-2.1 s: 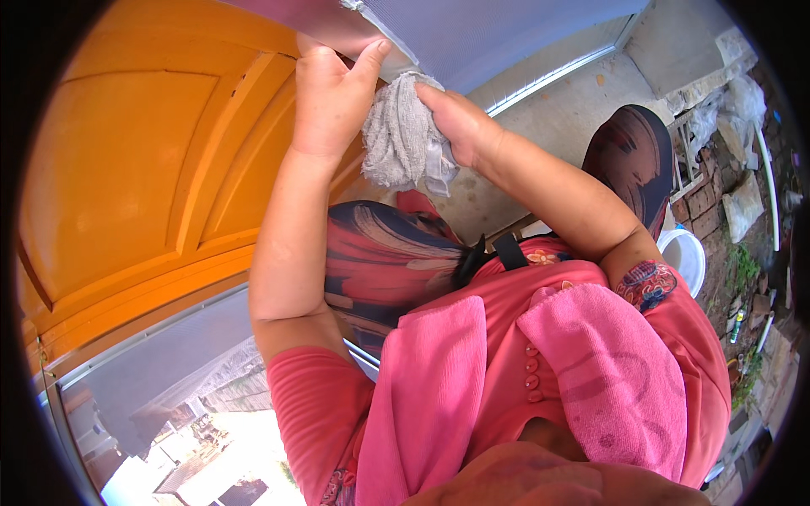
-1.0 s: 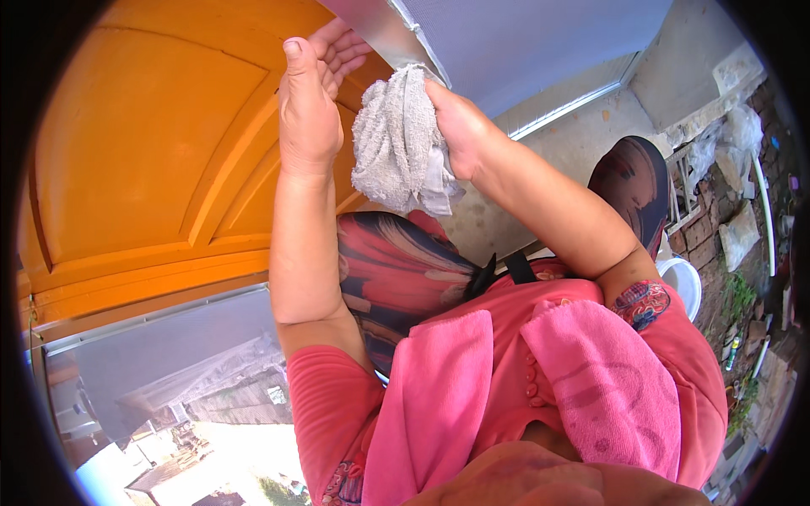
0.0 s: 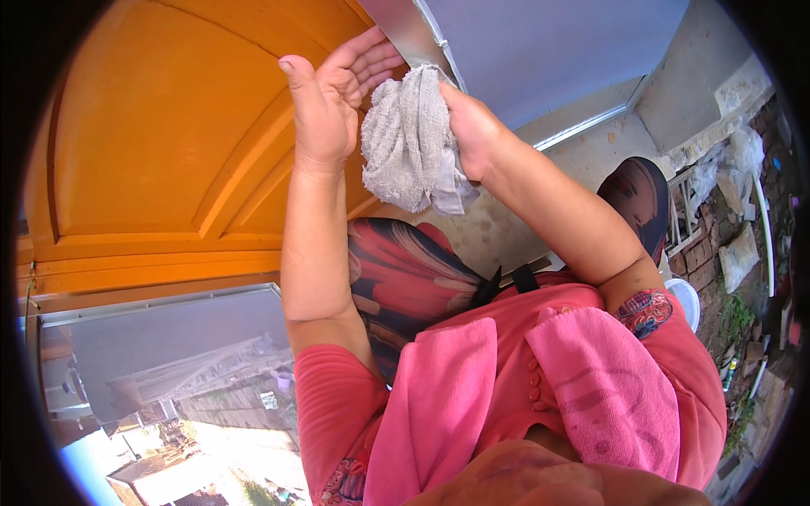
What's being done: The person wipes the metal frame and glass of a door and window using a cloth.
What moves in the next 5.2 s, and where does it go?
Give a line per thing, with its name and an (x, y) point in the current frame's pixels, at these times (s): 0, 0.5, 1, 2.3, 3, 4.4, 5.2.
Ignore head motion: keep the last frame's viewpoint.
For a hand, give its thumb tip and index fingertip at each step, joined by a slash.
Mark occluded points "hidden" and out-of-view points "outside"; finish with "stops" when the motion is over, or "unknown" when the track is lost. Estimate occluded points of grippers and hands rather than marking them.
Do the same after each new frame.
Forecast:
grey cleaning cloth: (411, 139) (375, 110) (351, 97) (360, 76) (422, 139) (436, 151) (436, 150)
left hand: (266, 59)/(385, 33) (261, 66)/(365, 25) (270, 67)/(332, 23) (308, 49)/(343, 18) outside outside outside
right hand: (422, 78)/(382, 89) (386, 27)/(341, 50) (367, 5)/(319, 31) outside (423, 73)/(392, 93) (434, 93)/(409, 114) (436, 93)/(409, 113)

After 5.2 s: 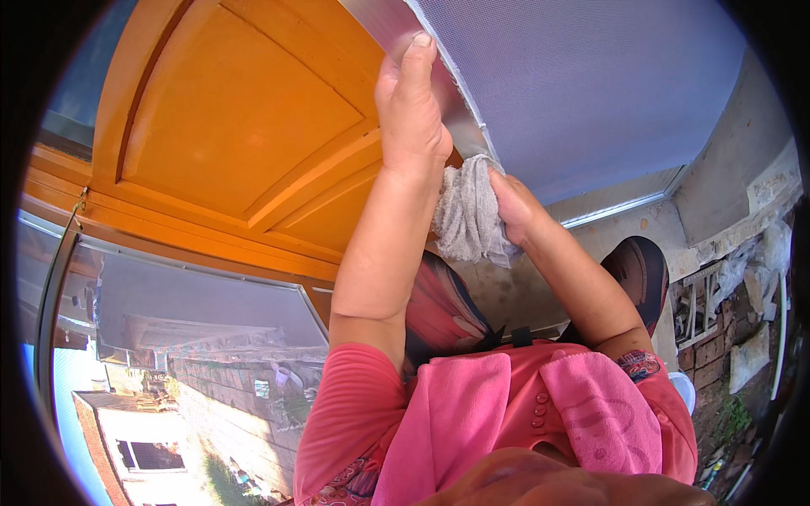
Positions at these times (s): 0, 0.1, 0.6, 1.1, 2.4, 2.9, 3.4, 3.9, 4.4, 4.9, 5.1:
grey cleaning cloth: (471, 211) (470, 212) (469, 212) (468, 207) (363, 102) (246, 14) (315, 65) (455, 219) (494, 258) stops
left hand: (431, 47)/(428, 30) (433, 50)/(429, 30) (446, 60)/(434, 34) (399, 39)/(425, 31) (364, 64)/(381, 39) (449, 76)/(447, 60) (361, 61)/(394, 37) (394, 85)/(429, 71) (444, 93)/(453, 99) (437, 98)/(433, 107) (435, 99)/(432, 106)
right hand: (481, 161)/(455, 173) (480, 160)/(454, 173) (481, 161)/(456, 173) (484, 153)/(456, 163) outside/(344, 18) unknown

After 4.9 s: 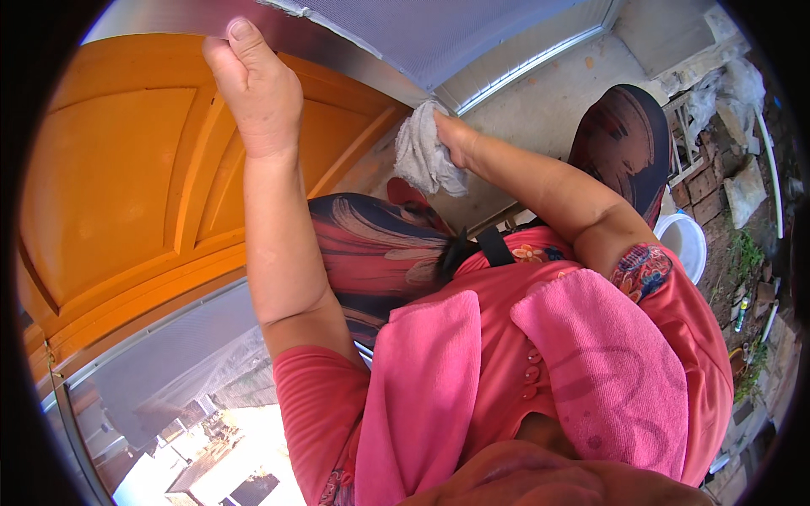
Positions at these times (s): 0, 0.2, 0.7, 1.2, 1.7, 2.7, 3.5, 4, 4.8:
grey cleaning cloth: (424, 149) (427, 153) (441, 140) (519, 81) (479, 102) (520, 75) (518, 66) (562, 49) (616, 10)
left hand: (241, 22)/(253, 32) (237, 24)/(250, 32) (231, 33)/(244, 40) (231, 32)/(246, 42) (221, 37)/(242, 47) (221, 45)/(237, 48) (218, 46)/(237, 46) (216, 55)/(244, 51) (206, 87)/(230, 53)
right hand: (428, 110)/(404, 126) (429, 115)/(408, 131) (449, 107)/(425, 118) (549, 68)/(530, 61) (499, 76)/(482, 73) (540, 57)/(522, 52) (544, 48)/(521, 44) (584, 31)/(571, 25) (620, 5)/(632, 10)

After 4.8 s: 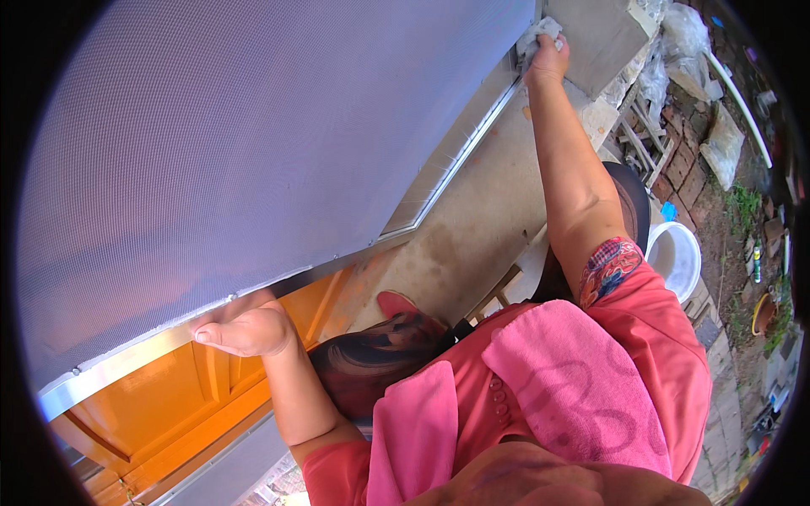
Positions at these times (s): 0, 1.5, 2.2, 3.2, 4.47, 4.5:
grey cleaning cloth: (537, 38) (495, 86) (425, 187) (445, 168) (421, 206) (424, 203)
left hand: (197, 330)/(199, 294) (190, 316)/(209, 285) (198, 308)/(196, 267) (196, 306)/(205, 271) stops
right hand: (538, 31)/(552, 29) (495, 79)/(511, 68) (424, 175)/(434, 158) (453, 143)/(435, 146) (416, 178)/(404, 181) (419, 173)/(406, 177)

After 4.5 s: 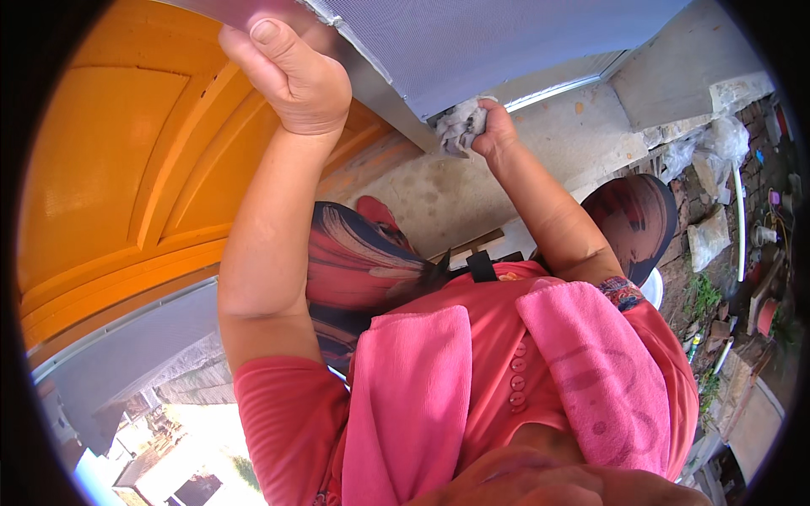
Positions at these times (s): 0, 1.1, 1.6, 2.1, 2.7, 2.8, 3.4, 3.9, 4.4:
grey cleaning cloth: (461, 126) (486, 107) (541, 87) (554, 80) (566, 79) (580, 72) (455, 128) (522, 100) (463, 138)
left hand: (254, 29)/(275, 23) (247, 32)/(267, 25) (250, 30)/(268, 24) (236, 38)/(272, 48) (232, 37)/(268, 44) (238, 39)/(271, 48) (252, 24)/(272, 20) (261, 25)/(246, 1) (274, 9)/outside
right hand: (474, 98)/(456, 96) (497, 91)/(499, 87) (555, 71)/(553, 69) (569, 63)/(574, 63) (583, 60)/(589, 62) (598, 56)/(601, 60) (479, 110)/(464, 107) (543, 86)/(528, 80) (475, 117)/(458, 119)

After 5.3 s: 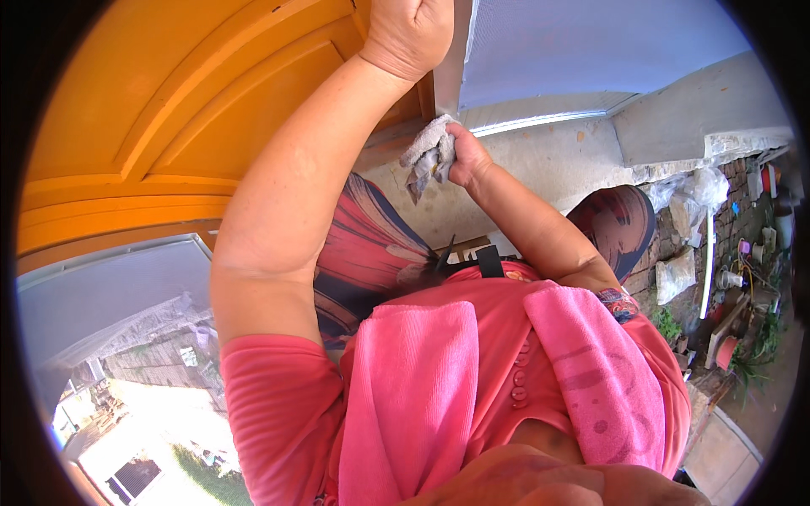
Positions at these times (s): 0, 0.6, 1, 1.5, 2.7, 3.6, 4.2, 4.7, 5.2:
grey cleaning cloth: (430, 153) (431, 138) (438, 111) (433, 106) (437, 88) (432, 168) (426, 160) stops
right hand: (442, 124)/(420, 126) (440, 113)/(423, 105) (437, 121)/(435, 79) (429, 124)/(455, 65) (433, 105)/(464, 40) (432, 150)/(433, 140) (435, 140)/(431, 135) stops

